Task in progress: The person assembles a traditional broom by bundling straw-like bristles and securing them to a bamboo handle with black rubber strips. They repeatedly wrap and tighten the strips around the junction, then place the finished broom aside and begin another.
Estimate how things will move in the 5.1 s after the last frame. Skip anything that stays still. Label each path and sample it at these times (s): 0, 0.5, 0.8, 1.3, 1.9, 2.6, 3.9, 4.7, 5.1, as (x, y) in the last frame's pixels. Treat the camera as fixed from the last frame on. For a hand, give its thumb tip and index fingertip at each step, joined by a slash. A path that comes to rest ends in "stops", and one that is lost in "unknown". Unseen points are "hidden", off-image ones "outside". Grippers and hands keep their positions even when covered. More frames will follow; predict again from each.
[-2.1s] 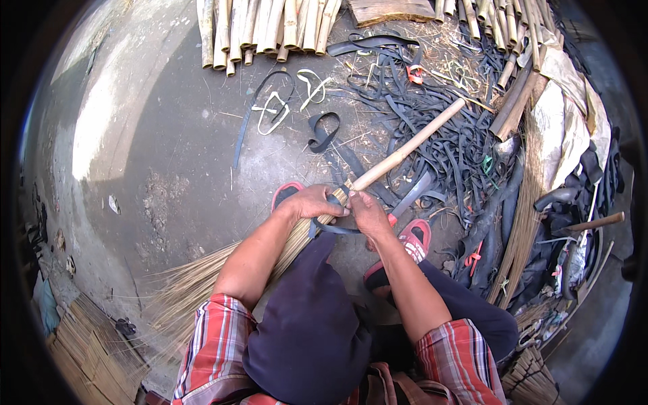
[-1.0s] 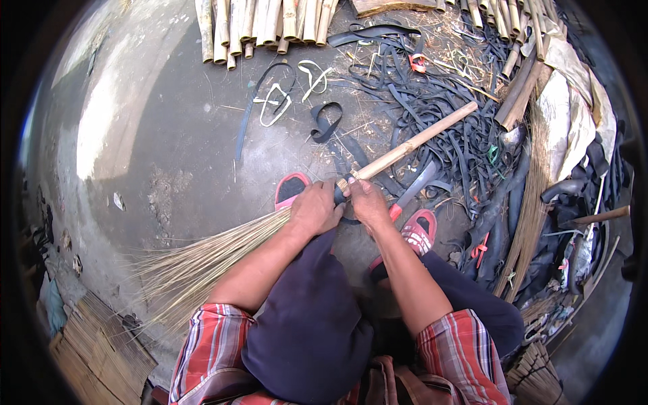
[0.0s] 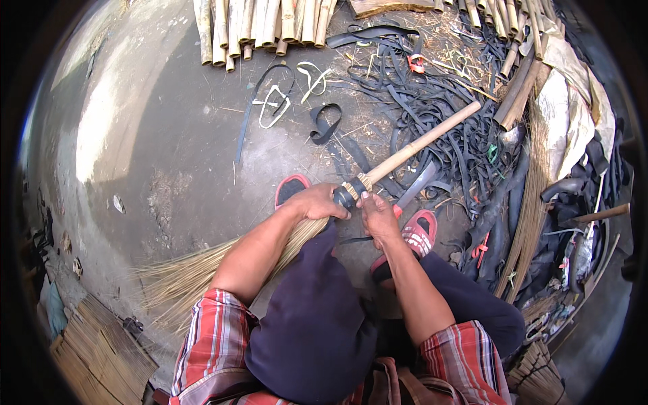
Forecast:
straw broom with bamboo handle: (332, 200) (332, 196) (337, 203) (333, 193) (342, 210) (331, 199) (329, 192) (334, 186) (333, 186)
knife with red handle: (412, 191) (412, 191) (412, 191) (412, 191) (412, 191) (412, 191) (412, 191) (411, 197) (403, 179)
black rubber strip: (347, 198) (351, 190) (355, 196) (350, 185) (358, 202) (346, 188) (344, 180) stops
left hand: (346, 213)/(338, 200) (340, 205)/(329, 188) (351, 219)/(347, 213) (347, 199)/(330, 181) (352, 213)/(354, 210) (346, 203)/(333, 187) (345, 191)/(329, 183) (347, 199)/(331, 175) (346, 193)/(329, 178)
right hand: (363, 191)/(357, 203) (361, 191)/(355, 201) (362, 197)/(360, 208) (357, 196)/(353, 206) (370, 207)/(368, 212) (352, 174)/(348, 168) (345, 198)/(352, 192) (391, 205)/(406, 202) (400, 204)/(412, 205)

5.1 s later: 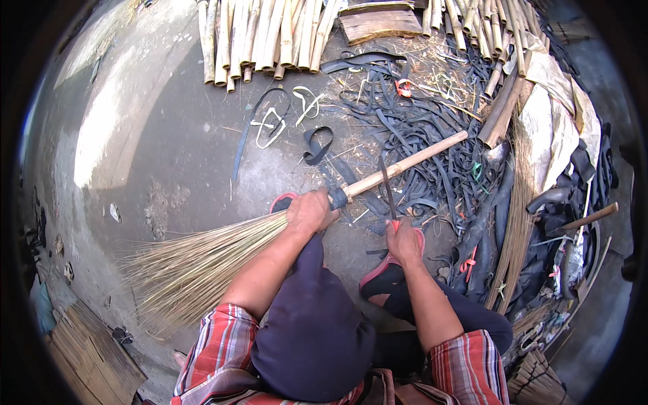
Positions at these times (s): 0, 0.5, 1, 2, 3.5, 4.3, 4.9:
knife with red handle: (390, 197) (356, 203) (353, 209) (370, 203) (351, 205) (347, 211) (397, 200)
left hand: (336, 211)/(321, 197) (336, 209)/(318, 191) (329, 210)/(314, 191) (320, 214)/(311, 196) (326, 213)/(309, 191) (331, 211)/(315, 191) (309, 226)/(301, 199)
right hand: (388, 221)/(400, 223) (367, 234)/(375, 234) (363, 235)/(371, 235) (359, 236)/(366, 235) (358, 230)/(364, 229) (355, 233)/(363, 232) (320, 217)/(327, 199)

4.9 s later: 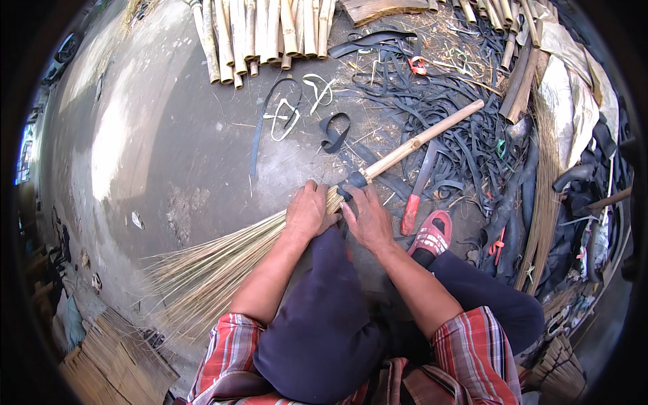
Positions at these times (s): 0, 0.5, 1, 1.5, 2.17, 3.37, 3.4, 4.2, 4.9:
straw broom with bamboo handle: (336, 195) (331, 195) (348, 210) (340, 197) (344, 186) (353, 190) (353, 190) (335, 181) (343, 182)
black rubber strip: (351, 184) (348, 185) (368, 200) (363, 189) (356, 177) (364, 181) (364, 181) (345, 172) (355, 174)
black rubber strip: hidden (347, 213) (396, 225) (353, 188) (380, 186) (388, 233) stops
black rubber strip: hidden hidden hidden hidden hidden hidden hidden (466, 242) (480, 165)
left hand: (333, 216)/(323, 189) (335, 217)/(332, 198) (348, 235)/(352, 209) (343, 219)/(326, 194) (343, 212)/(325, 184) (345, 220)/(332, 192) (345, 220)/(332, 192) (326, 207)/(318, 184) (335, 207)/(322, 190)
right hand: (343, 207)/(349, 187) (360, 230)/(353, 224) (383, 196)/(380, 184) (340, 190)/(343, 189) (388, 183)/(380, 189) (494, 206)/(495, 193) (512, 200)/(514, 187) (466, 243)/(468, 239) (488, 171)/(483, 179)

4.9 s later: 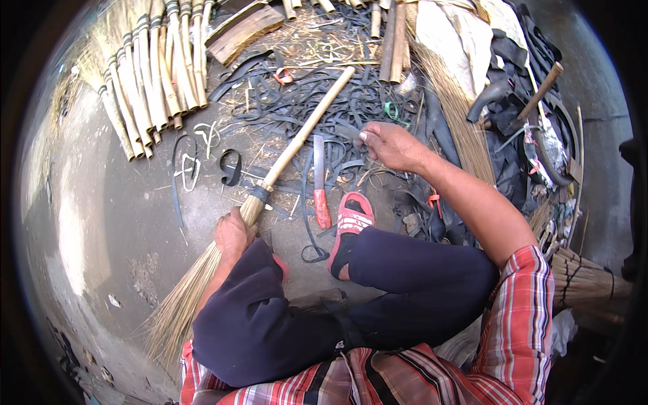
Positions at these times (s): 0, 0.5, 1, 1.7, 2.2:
straw broom with bamboo handle: (253, 205) (256, 209) (252, 205) (243, 206) (239, 206)
black rubber strip: (260, 193) (265, 194) (258, 192) (248, 193) (245, 193)
black rubber strip: (352, 135) (324, 220) (366, 86) hidden hidden
left hand: (255, 229)/(238, 218) (258, 227)/(236, 205) (256, 227)/(240, 216) (248, 225)/(232, 216) (245, 225)/(228, 215)
right hand: (361, 135)/(364, 144) (260, 203)/(260, 212) (359, 63)/(352, 73) (438, 236)/(437, 238) (423, 224)/(428, 221)

